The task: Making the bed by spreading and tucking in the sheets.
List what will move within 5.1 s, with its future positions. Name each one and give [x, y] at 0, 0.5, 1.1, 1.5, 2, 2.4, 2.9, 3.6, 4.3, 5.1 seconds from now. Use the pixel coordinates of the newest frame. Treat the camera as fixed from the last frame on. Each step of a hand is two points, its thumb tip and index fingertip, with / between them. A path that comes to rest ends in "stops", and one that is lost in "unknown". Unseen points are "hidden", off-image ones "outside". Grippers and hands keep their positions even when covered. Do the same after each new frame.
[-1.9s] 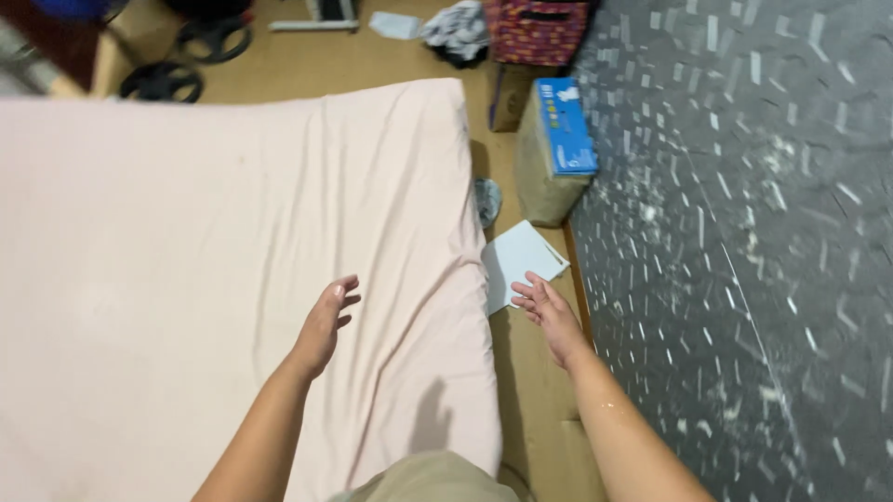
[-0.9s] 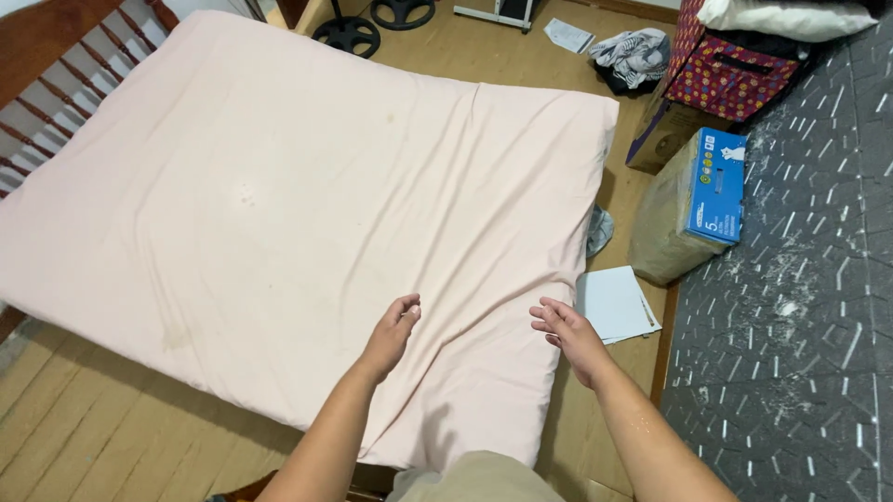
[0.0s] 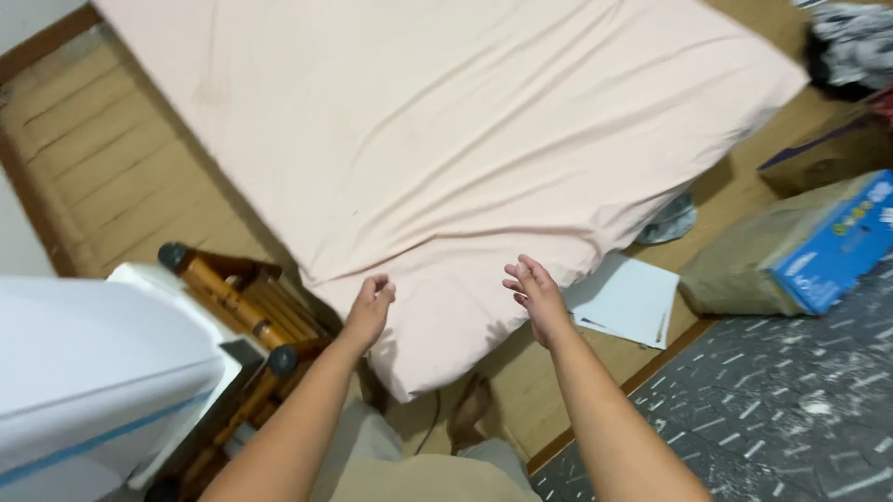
pale pink bed sheet: [426, 132] [417, 202] [418, 244] [420, 254] [424, 260] [426, 268] [418, 262] [424, 252] [431, 247] [418, 256]
left hand: [391, 286]/[387, 276] [380, 349]/[363, 335] [379, 369]/[379, 384] [358, 365]/[369, 372] [362, 377]/[369, 385] [370, 375]/[381, 381] [371, 344]/[391, 346] [355, 341]/[387, 334] [369, 331]/[392, 327] [350, 336]/[364, 337]
right hand: [523, 266]/[520, 257] [466, 321]/[472, 317] [457, 365]/[463, 376] [462, 395]/[460, 399] [475, 397]/[478, 401] [444, 382]/[436, 387] [440, 349]/[429, 341] [442, 327]/[424, 316] [438, 328]/[422, 330] [440, 357]/[428, 350]

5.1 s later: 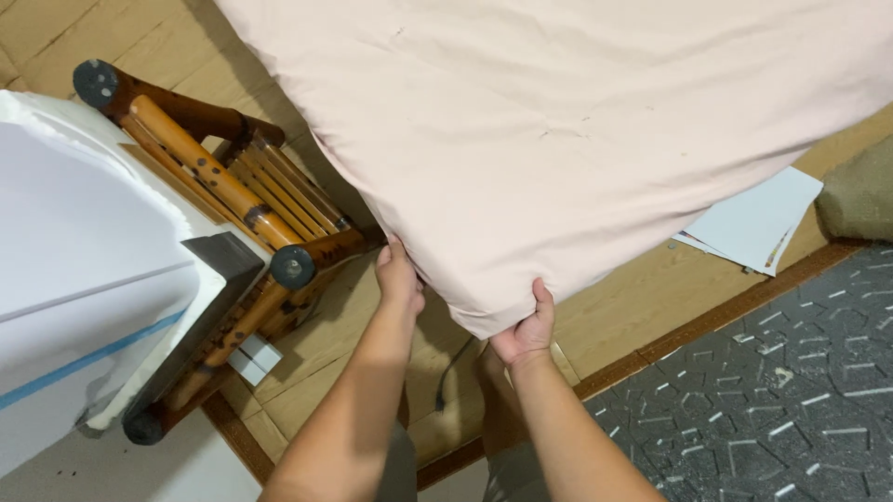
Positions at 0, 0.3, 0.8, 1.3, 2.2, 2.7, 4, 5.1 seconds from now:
pale pink bed sheet: [516, 112] [511, 115] [526, 124] [524, 139] [523, 143] [529, 129] outside [571, 64]
left hand: [395, 234]/[413, 235] [377, 260]/[393, 259] [422, 291]/[426, 303] [465, 326]/[469, 320] [431, 255]/[464, 243] [402, 266]/[405, 271] [552, 278]/[551, 254] [649, 279]/[643, 270]
right hand: [539, 278]/[509, 263] [579, 293]/[531, 271] [560, 288]/[517, 271] [534, 312]/[519, 307] [579, 274]/[541, 247] [582, 277]/[587, 270] [641, 249]/[632, 257] [747, 189]/[736, 195]

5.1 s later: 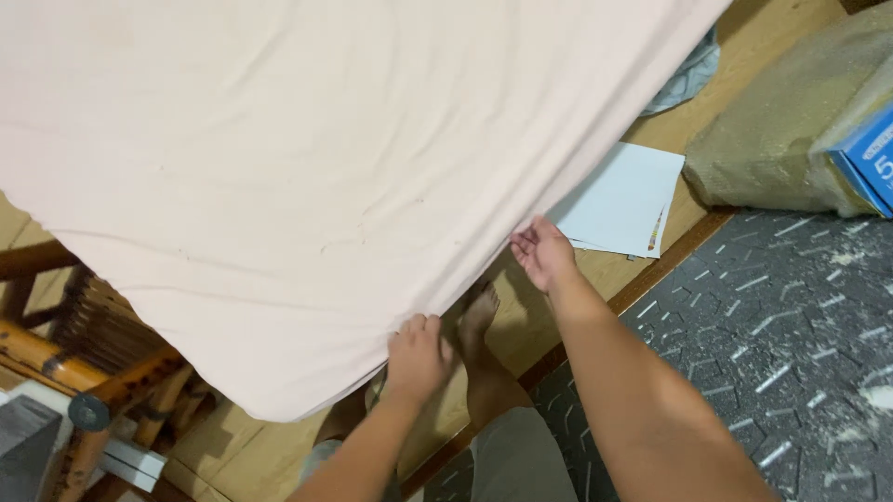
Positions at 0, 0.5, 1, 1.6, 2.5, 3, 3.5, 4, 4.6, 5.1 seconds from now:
pale pink bed sheet: [307, 153] [313, 188] [328, 189] [318, 204] [319, 179] [324, 182] [332, 178] outside stops
left hand: [440, 341]/[435, 333] [403, 308]/[412, 302] [398, 287]/[411, 279] [381, 296]/[406, 274] [450, 313]/[439, 276] [430, 307]/[424, 272] [432, 291]/[426, 269] [466, 273]/[476, 280] [546, 143]/[521, 109] outside
right hand: [537, 220]/[532, 227] [518, 232]/[514, 224] [500, 206]/[489, 203] [482, 179]/[436, 173] [491, 187]/[438, 184] [476, 203]/[438, 206] [559, 178]/[508, 186] [552, 188]/[541, 198] [672, 74]/[654, 79] outside

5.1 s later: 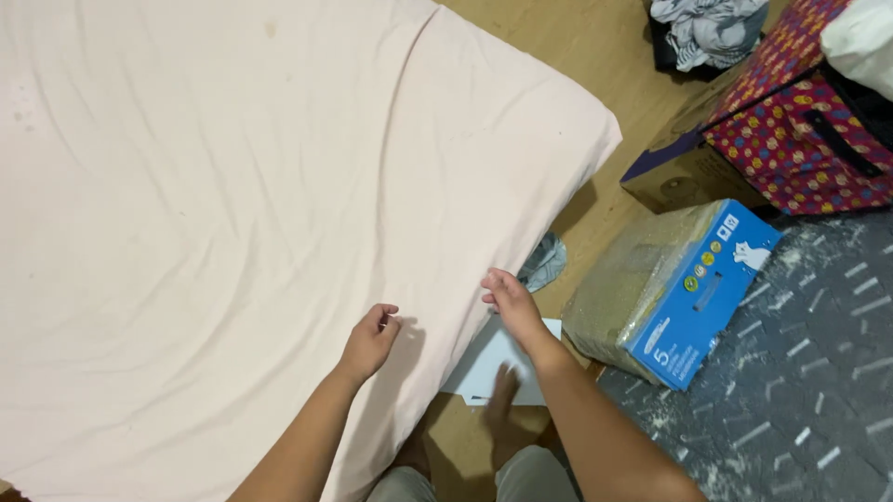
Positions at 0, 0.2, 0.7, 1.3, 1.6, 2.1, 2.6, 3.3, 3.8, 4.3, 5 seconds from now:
pale pink bed sheet: [258, 230] [258, 230] [314, 267] [335, 260] [350, 250] [364, 245] [352, 271] [344, 263] [348, 259] [343, 250] [357, 246]
left hand: [397, 319]/[394, 312] [419, 318]/[411, 313] [494, 314]/[480, 298] [510, 317]/[508, 314] [536, 271]/[520, 260] [531, 269]/[529, 264] [505, 341]/[507, 337] [410, 310]/[428, 288] [416, 318]/[430, 292] [423, 321]/[443, 304] [456, 308]/[464, 303]
right hand: [493, 279]/[488, 274] [518, 269]/[510, 270] [543, 237]/[548, 240] [568, 230]/[571, 236] [596, 159]/[585, 170] [608, 180]/[607, 180] [524, 248]/[497, 259] [461, 282]/[448, 268] [506, 241]/[477, 248] [495, 239]/[472, 244] [523, 244]/[480, 261]

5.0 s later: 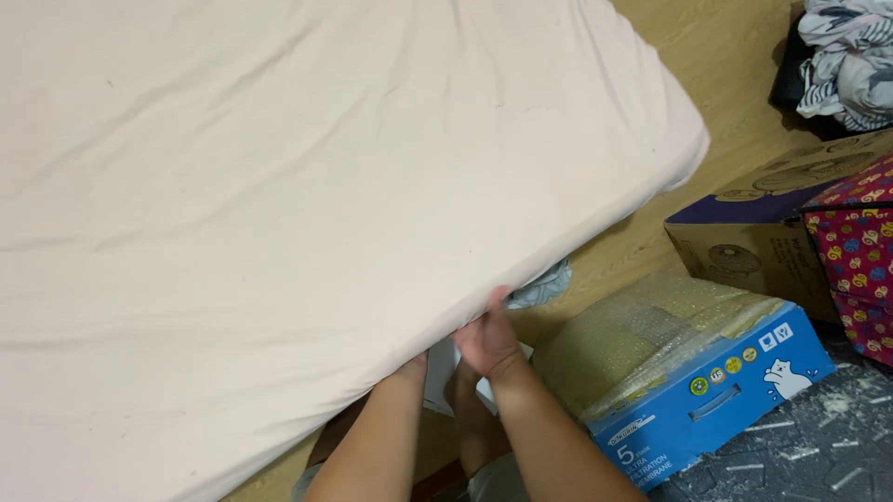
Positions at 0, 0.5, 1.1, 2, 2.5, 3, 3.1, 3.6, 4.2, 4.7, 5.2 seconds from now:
pale pink bed sheet: [300, 202] [298, 217] [324, 238] [296, 185] [134, 5] stops
left hand: [412, 310]/[427, 305] [419, 347]/[415, 329] [390, 325]/[402, 310] [418, 336]/[432, 328] [430, 288]/[441, 283] [376, 288]/[386, 277] [371, 279]/[380, 268] [379, 171]/[387, 161] outside outside [435, 151]/[405, 135]
right hand: [512, 284]/[456, 272] [490, 267]/[448, 258] [534, 254]/[490, 242] [560, 251]/[530, 260] [635, 239]/[590, 234] [781, 204]/[675, 194] [804, 195]/[689, 189] outside/[810, 97] outside outside outside

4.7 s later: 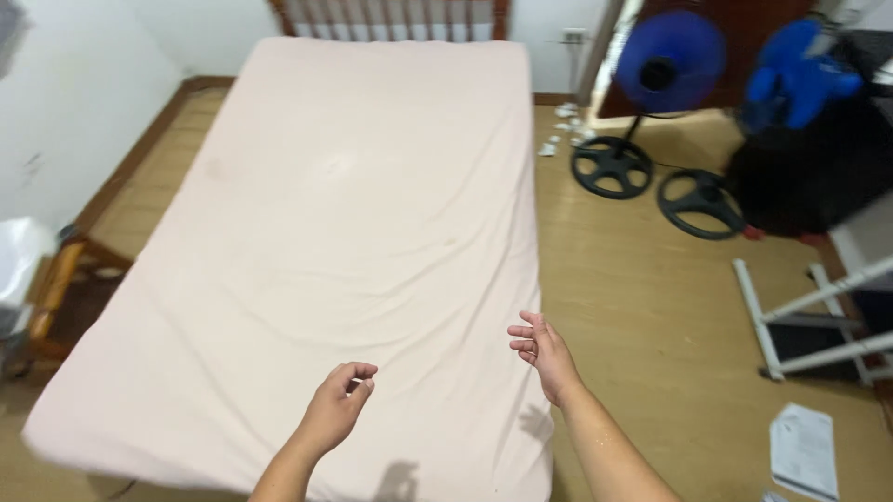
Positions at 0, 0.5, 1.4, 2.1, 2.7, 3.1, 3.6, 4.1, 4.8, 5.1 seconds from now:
pale pink bed sheet: [342, 265] [342, 265] [342, 265] [342, 265] [342, 265] [342, 265] [342, 265] [342, 265] [453, 320] [444, 325]
left hand: [371, 382]/[375, 373] [321, 392]/[326, 381] [380, 331]/[380, 328] [396, 357]/[398, 352] [456, 339]/[456, 338] [497, 303]/[494, 305] [511, 365]/[500, 370] [495, 441]/[480, 460] [519, 475]/outside [494, 480]/outside
right hand: [540, 316]/[521, 314] [493, 338]/[482, 336] [540, 251]/[523, 257] [531, 245]/[513, 253] [592, 256]/[569, 260] [629, 226]/[607, 231] [579, 212]/[561, 223] [528, 270]/[520, 276] [524, 305]/[532, 325] [510, 310]/[512, 323]

